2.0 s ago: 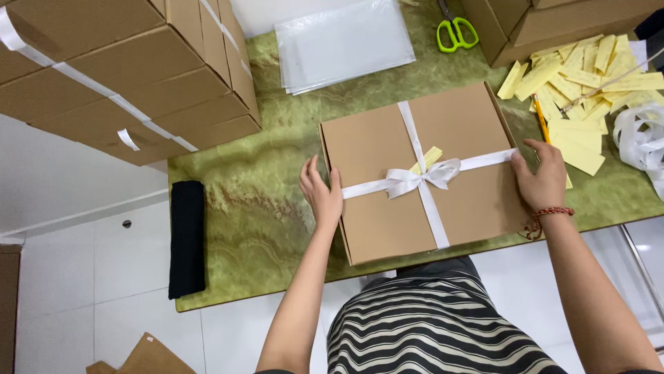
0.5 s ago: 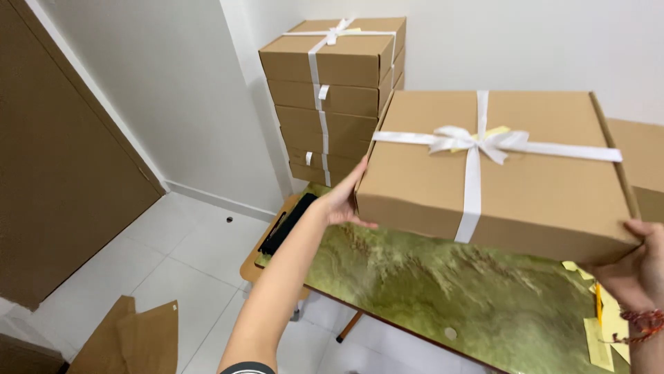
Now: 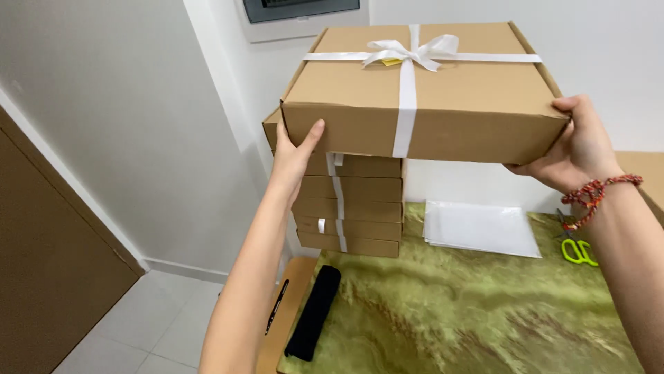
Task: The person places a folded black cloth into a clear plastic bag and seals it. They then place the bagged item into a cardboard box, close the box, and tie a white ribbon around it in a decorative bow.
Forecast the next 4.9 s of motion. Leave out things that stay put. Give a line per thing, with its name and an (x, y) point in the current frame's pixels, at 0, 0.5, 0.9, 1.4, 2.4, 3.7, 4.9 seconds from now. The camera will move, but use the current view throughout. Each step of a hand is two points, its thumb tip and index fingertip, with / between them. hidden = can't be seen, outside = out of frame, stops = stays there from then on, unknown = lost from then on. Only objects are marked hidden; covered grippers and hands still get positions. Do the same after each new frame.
cardboard box with white ribbon bow: (420, 93) (332, 81) (336, 82) (348, 86) (396, 121) stops
clear plastic bag: (479, 229) (479, 229) (479, 229) (479, 229) (479, 229) (483, 224) (515, 277)
left hand: (320, 122)/(294, 106) (268, 112)/(260, 113) (270, 103)/(260, 102) (328, 122)/(321, 104) (444, 281)/(460, 264) (433, 235)/(430, 235) (467, 303)/(456, 306)
right hand: (554, 105)/(537, 98) (392, 71)/(395, 77) (383, 60)/(384, 74) (385, 89)/(398, 75) (475, 260)/(483, 251) (535, 256)/(539, 258) (588, 321)/(590, 323)

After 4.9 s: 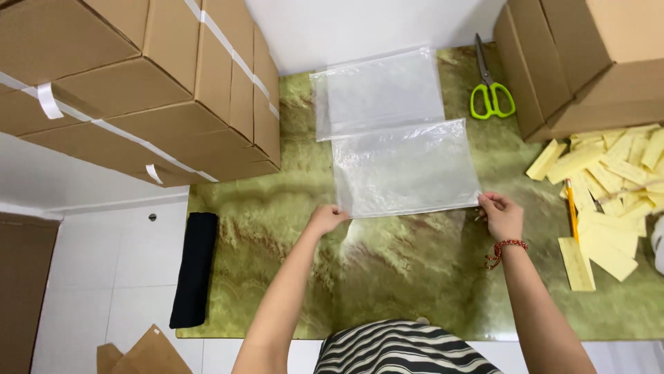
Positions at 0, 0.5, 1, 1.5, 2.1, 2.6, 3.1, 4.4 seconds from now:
clear plastic bag: (405, 169) (409, 204) (395, 181) (391, 177) (388, 180) (383, 194) (377, 193) (376, 193)
left hand: (352, 217)/(345, 218) (358, 214)/(360, 222) (335, 117)/(338, 126) (349, 195)/(347, 174) (337, 256)/(337, 253) (332, 265)/(334, 272) (321, 272)/(323, 280) (326, 270)/(328, 280)
right hand: (478, 197)/(481, 196) (512, 223)/(489, 228) (468, 232)/(473, 228) (471, 228)/(477, 226) (388, 250)/(390, 247) (342, 268)/(345, 269) (467, 247)/(467, 249) (342, 273)/(344, 273)

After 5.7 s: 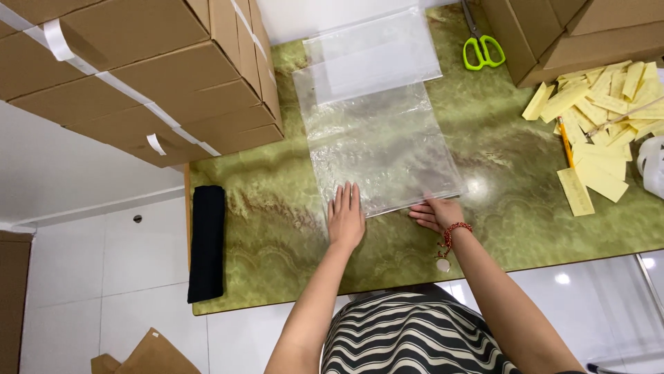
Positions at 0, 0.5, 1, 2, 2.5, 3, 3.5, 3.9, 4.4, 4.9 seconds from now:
clear plastic bag: (379, 133) (381, 139) (389, 153) (384, 128) (377, 136) (374, 132) (374, 132) (376, 135) (382, 135) (382, 126)
rolled black cloth: (207, 243) (207, 243) (207, 243) (207, 243) (207, 243) (223, 236) (373, 191) (455, 200) (432, 244) (409, 176)
left hand: (361, 213)/(355, 186) (366, 193)/(364, 169) (385, 202)/(386, 174) (382, 194)/(374, 168) (247, 222)/(217, 209) (235, 240)/(210, 240) (375, 211)/(356, 185) (388, 212)/(383, 187) (363, 186)/(365, 165) (342, 197)/(325, 169)
right hand: (424, 191)/(419, 203) (389, 196)/(392, 195) (365, 164)/(368, 134) (363, 140)/(367, 93) (381, 222)/(386, 203) (369, 224)/(367, 223) (382, 190)/(354, 195) (449, 193)/(451, 191) (422, 243)/(424, 233) (417, 168)/(407, 179)

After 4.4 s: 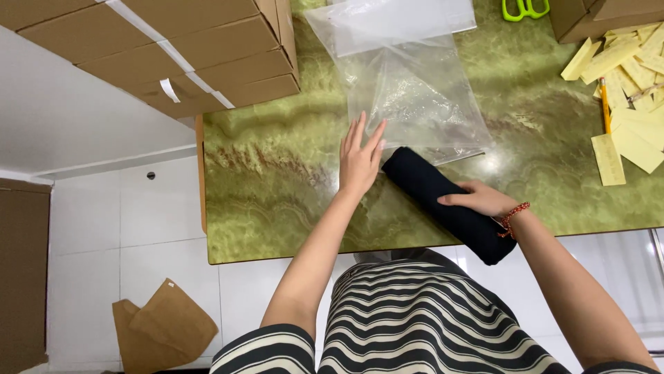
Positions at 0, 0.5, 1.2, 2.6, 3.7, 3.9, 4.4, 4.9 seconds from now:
clear plastic bag: (405, 88) (406, 79) (398, 67) (438, 128) (430, 102) (429, 101) (433, 107) (430, 122)
rolled black cloth: (448, 205) (430, 135) (396, 65) (438, 121) (415, 38) (415, 26) (417, 47) (417, 47)
left hand: (381, 142)/(385, 120) (358, 153)/(342, 122) (360, 151)/(351, 133) (377, 205)/(357, 167) (372, 161)/(352, 128) (370, 153)/(352, 128) (366, 161)/(355, 146) (356, 170)/(353, 171)
right hand: (438, 203)/(440, 195) (439, 127)/(426, 139) (387, 78)/(386, 81) (452, 161)/(486, 135) (421, 86)/(409, 49) (421, 67)/(409, 37) (421, 87)/(432, 64) (448, 173)/(470, 157)

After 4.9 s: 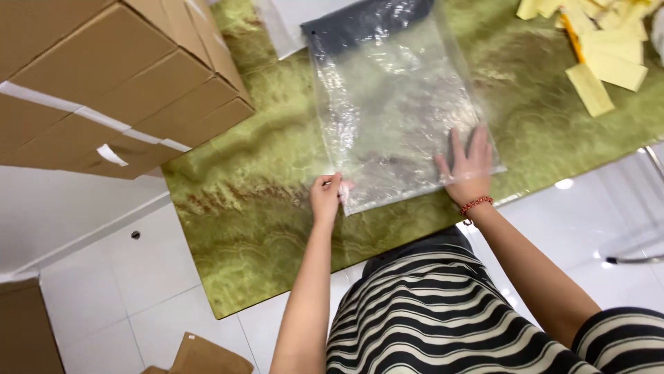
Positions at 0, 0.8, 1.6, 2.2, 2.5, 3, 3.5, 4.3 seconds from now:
clear plastic bag: (399, 104) (388, 117) (389, 117) (385, 121) (388, 119) (384, 121) (391, 126) (387, 120)
left hand: (339, 175)/(336, 177) (322, 167)/(297, 134) (347, 104)/(344, 77) (341, 114)/(329, 91) (344, 139)/(332, 119) (342, 180)/(331, 160) (471, 210)/(475, 196) (362, 230)/(354, 226)
right hand: (435, 154)/(452, 129) (424, 75)/(418, 76) (348, 98)/(345, 83) (412, 86)/(416, 61) (350, 149)/(344, 126) (453, 161)/(465, 141) (481, 193)/(495, 185) (471, 198)/(497, 185)

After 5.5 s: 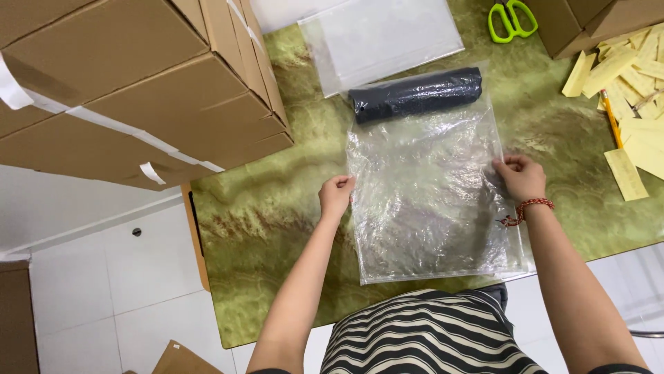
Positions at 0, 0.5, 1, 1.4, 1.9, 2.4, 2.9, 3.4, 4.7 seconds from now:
clear plastic bag: (431, 175) (427, 171) (433, 85) (437, 85) (427, 167) (430, 195) (422, 202) (421, 203) (424, 211)
rolled black cloth: (415, 95) (415, 95) (415, 95) (415, 95) (417, 140) (426, 204) stops
left hand: (354, 180)/(351, 180) (351, 165)/(351, 169) (334, 46)/(337, 54) (335, 60)/(340, 67) (356, 216)/(355, 215) (358, 246)/(350, 245) (346, 241)/(345, 237) (349, 237)/(347, 236) (347, 258)/(338, 249)
right hand: (491, 164)/(501, 162) (499, 155)/(502, 165) (543, 31)/(540, 44) (555, 53)/(553, 63) (517, 190)/(510, 194) (509, 227)/(510, 227) (506, 212)/(512, 216) (494, 223)/(500, 228) (500, 235)/(509, 224)

